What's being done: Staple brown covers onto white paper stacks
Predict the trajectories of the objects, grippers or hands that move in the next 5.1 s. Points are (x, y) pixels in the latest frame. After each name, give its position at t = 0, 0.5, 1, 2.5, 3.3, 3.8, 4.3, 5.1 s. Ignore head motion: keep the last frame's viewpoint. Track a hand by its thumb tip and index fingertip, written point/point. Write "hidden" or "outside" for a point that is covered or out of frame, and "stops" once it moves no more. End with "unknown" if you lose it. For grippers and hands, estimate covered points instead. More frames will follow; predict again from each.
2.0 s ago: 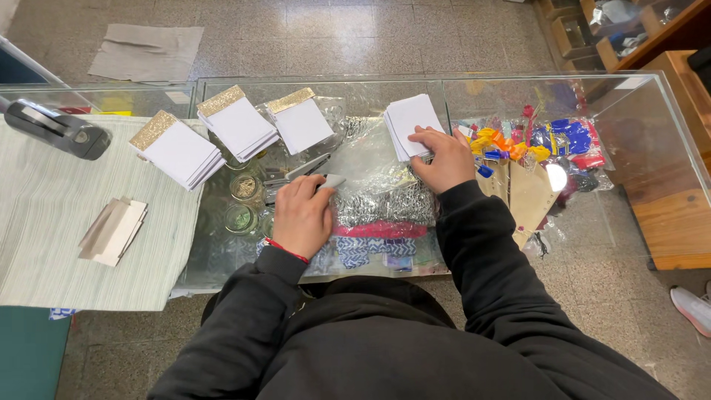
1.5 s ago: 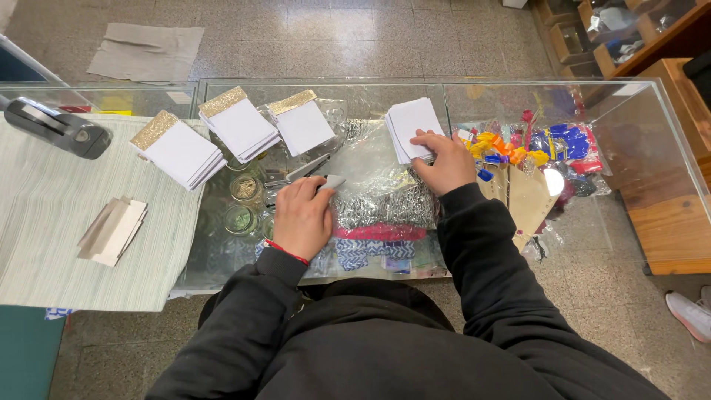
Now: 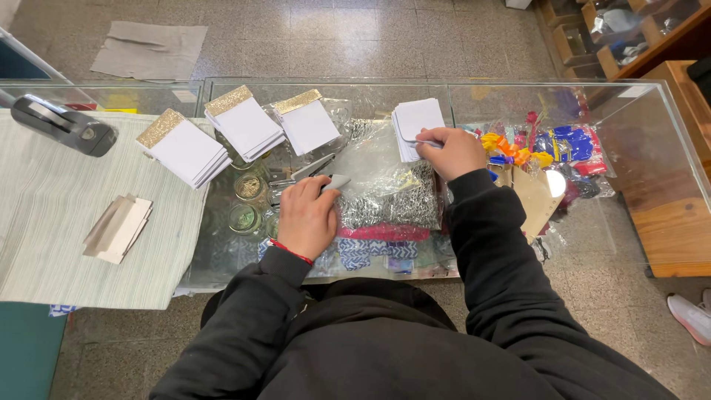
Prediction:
white paper stack: (420, 120) (422, 121) (376, 139) (310, 206) (314, 202) (310, 208) stops
left hand: (329, 206)/(336, 198) (329, 207)/(338, 197) (345, 202)/(342, 190) (307, 215)/(301, 204) (129, 236)/(123, 219) (130, 243)/(107, 232) (128, 240)/(116, 243) (133, 231)/(123, 234)
right hand: (422, 147)/(420, 141) (426, 148)/(415, 133) (402, 161)/(379, 145) (320, 213)/(313, 193) (328, 201)/(328, 198) (323, 205)/(322, 204) stops

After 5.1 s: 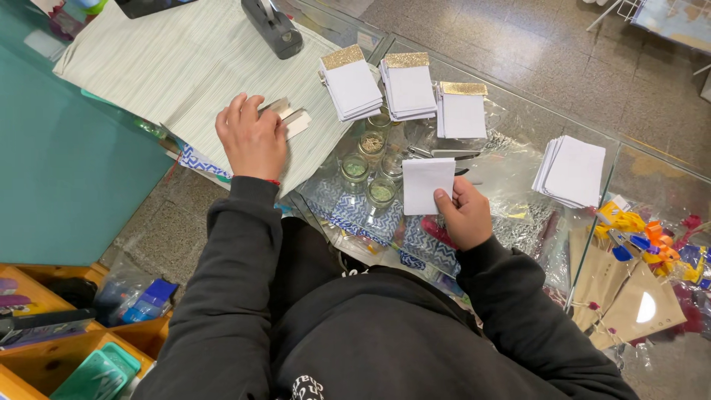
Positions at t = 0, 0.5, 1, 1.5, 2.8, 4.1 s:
white paper stack: (428, 186) (427, 186) (426, 187) (416, 197) (422, 206) (426, 162)
brown glitter cover: hidden (279, 108) (316, 117) (416, 158) (410, 178) (417, 191)
left hand: (280, 128)/(275, 126) (284, 131)/(284, 135) (307, 129)/(300, 131) (403, 165)/(402, 159) (411, 184)/(412, 171) (410, 188)/(405, 177)

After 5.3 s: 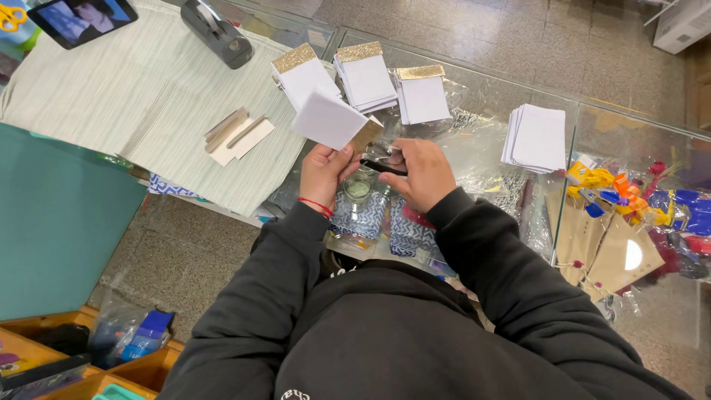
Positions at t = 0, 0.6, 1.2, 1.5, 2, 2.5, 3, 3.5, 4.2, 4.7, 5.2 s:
white paper stack: (331, 122) (341, 130) (340, 134) (340, 134) (332, 122) (349, 133) (376, 154) (381, 181) (431, 92) (426, 94) (420, 89)
brown glitter cover: (364, 134) (378, 140) (378, 142) (379, 147) (360, 140) (362, 164) (349, 173) (350, 178) (427, 66) (418, 71) (417, 72)
metal plier stapler: (386, 161) (388, 164) (387, 165) (388, 169) (384, 165) (388, 169) (396, 174) (396, 172) stops
left hand: (351, 147)/(350, 143) (359, 157)/(357, 152) (360, 158)/(359, 154) (357, 159)/(356, 152) (341, 148)/(333, 136) (355, 158)/(343, 147) (350, 154)/(348, 160) (362, 157)/(364, 164) (353, 156)/(363, 159) stops
right hand: (378, 177)/(395, 148) (374, 174)/(398, 164) (388, 173)/(406, 169) (384, 175)/(394, 159) (375, 187)/(395, 152) (373, 188)/(394, 154) (375, 188)/(401, 155) (392, 171)/(386, 158) (456, 100)/(448, 85) (428, 115)/(438, 98) (404, 108)/(444, 67)

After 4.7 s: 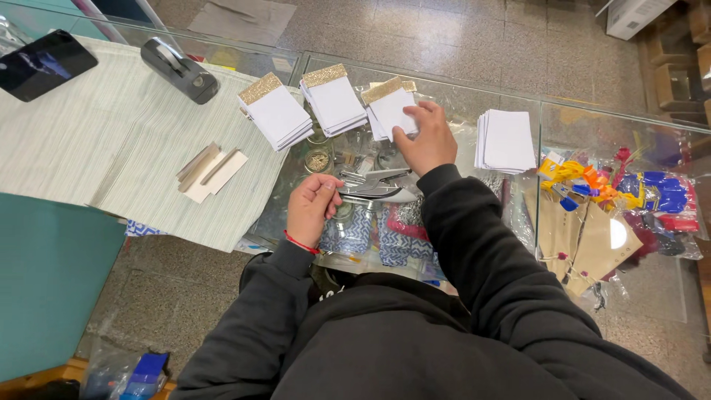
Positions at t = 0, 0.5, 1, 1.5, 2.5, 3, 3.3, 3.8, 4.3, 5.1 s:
white paper stack: (393, 111) (386, 107) (394, 101) (388, 100) (385, 99) (383, 97) (383, 96) (388, 100) (390, 101) (396, 104)
small pile of gold-topped notepads: (377, 122) (371, 118) (377, 121) (373, 119) (374, 107) (371, 104) (371, 103) (377, 110) (377, 110) (384, 113)
left hand: (329, 181)/(340, 183) (331, 182)/(339, 184) (331, 183)/(339, 185) (331, 183)/(340, 185) (331, 184)/(340, 187) (331, 185)/(341, 187) (332, 185)/(340, 187) (332, 186)/(341, 188) (354, 207)/(359, 209) (375, 204)/(380, 197)
right hand: (397, 131)/(405, 114) (373, 127)/(407, 83) (383, 109)/(412, 85) (373, 113)/(410, 76) (369, 116)/(399, 65) (365, 113)/(392, 62) (361, 108)/(393, 63) (378, 128)/(407, 73) (380, 128)/(413, 77) (503, 171)/(505, 150)

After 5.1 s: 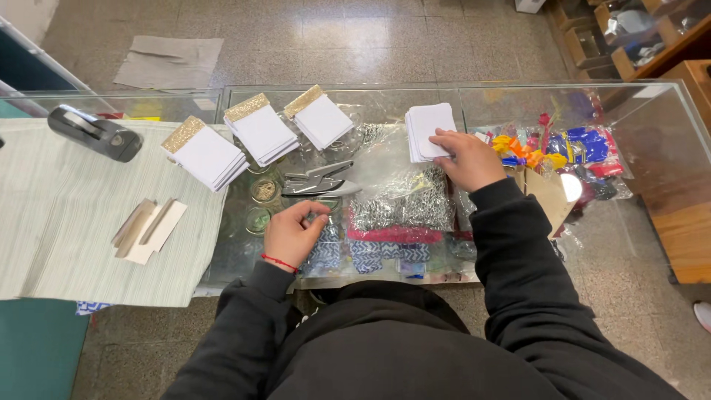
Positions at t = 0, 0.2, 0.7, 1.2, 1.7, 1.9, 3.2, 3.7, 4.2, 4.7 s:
white paper stack: (432, 130) (434, 128) (436, 126) (437, 118) (327, 201) (319, 204) (317, 204) (318, 204) (318, 205) (307, 209)
thin batch of white paper sheets: hidden hidden hidden hidden hidden hidden (433, 126) (433, 126) (436, 123) (315, 202)
left hand: (325, 220)/(328, 212) (325, 219)/(327, 214) (324, 215)/(327, 211) (338, 222)/(341, 217) (330, 195)/(343, 174) (320, 194)/(331, 173) (303, 189)/(338, 178) (304, 188)/(339, 177) (298, 186)/(338, 178) (288, 186)/(332, 174)
right hand: (436, 161)/(434, 141) (437, 158)/(434, 140) (440, 151)/(433, 140) (451, 137)/(439, 124) (348, 219)/(331, 217) (344, 232)/(336, 205) (439, 152)/(433, 143) (438, 153)/(433, 143) (442, 149)/(433, 139) (338, 220)/(317, 222)

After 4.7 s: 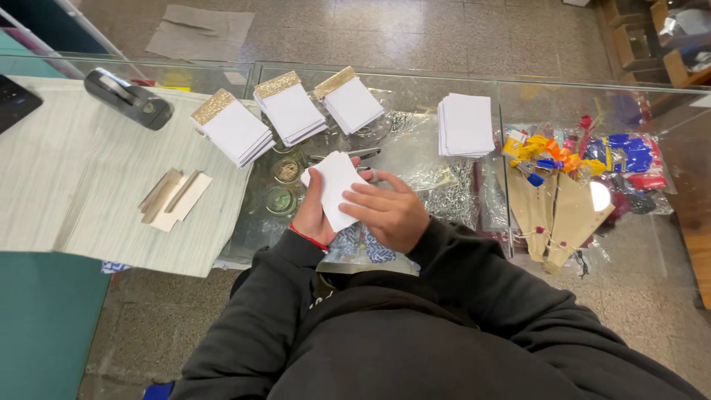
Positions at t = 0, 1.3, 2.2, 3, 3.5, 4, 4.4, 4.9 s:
left hand: (313, 169)/(358, 160) (323, 192)/(320, 178) (326, 197)/(324, 184) (312, 186)/(324, 184) (315, 188)/(325, 182) (320, 189)/(324, 181) (316, 187)/(323, 179) (322, 201)/(322, 186)
right hand: (361, 208)/(339, 208) (352, 189)/(345, 184) (345, 198)/(339, 187) (342, 196)/(342, 191) (340, 196)/(343, 194) stops

